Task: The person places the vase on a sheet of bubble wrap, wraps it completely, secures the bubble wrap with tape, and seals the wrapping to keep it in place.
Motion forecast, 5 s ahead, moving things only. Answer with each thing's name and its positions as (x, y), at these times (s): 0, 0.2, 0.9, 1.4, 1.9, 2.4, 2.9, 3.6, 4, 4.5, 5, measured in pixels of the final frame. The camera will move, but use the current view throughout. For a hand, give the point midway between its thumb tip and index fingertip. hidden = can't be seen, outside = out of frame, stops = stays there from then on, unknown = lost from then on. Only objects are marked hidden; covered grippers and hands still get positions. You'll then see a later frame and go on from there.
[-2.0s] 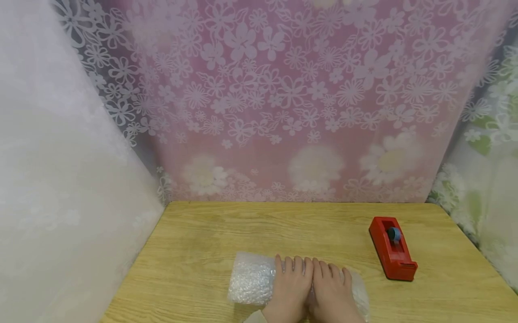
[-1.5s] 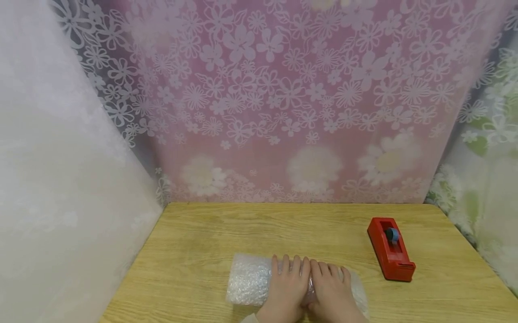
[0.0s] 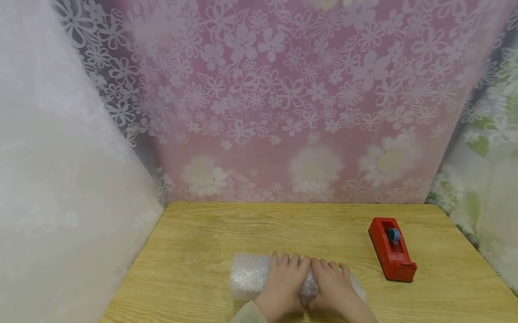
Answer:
right hand: (311, 283) (311, 283) (310, 282) (311, 279) (309, 281) (309, 281) (310, 280) (344, 263) (410, 250) (408, 255) (407, 253)

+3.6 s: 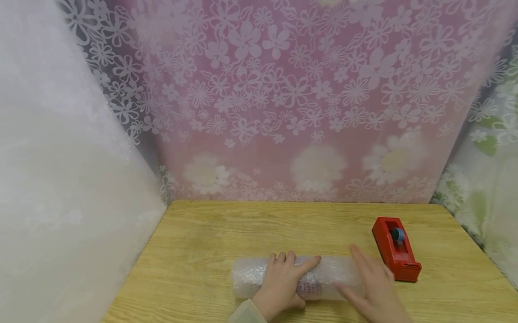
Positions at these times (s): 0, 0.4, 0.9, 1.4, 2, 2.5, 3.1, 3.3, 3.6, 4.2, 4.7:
strip of clear tape: hidden hidden hidden (406, 253) (408, 249) (410, 254) (411, 265) stops
right hand: (348, 263) (415, 250) (412, 255) (412, 253) (414, 249) (416, 253) (416, 267) (419, 266) (417, 263) (415, 266) (414, 267)

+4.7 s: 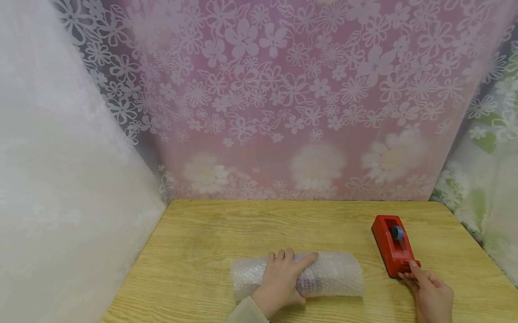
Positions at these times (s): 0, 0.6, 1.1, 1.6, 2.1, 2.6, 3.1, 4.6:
strip of clear tape: (411, 263) (411, 263) (410, 265) (411, 265) (411, 268) (372, 258) (314, 265) (307, 270)
right hand: (413, 265) (415, 267) (413, 268) (416, 267) (414, 267) (374, 258) (320, 262) (311, 274)

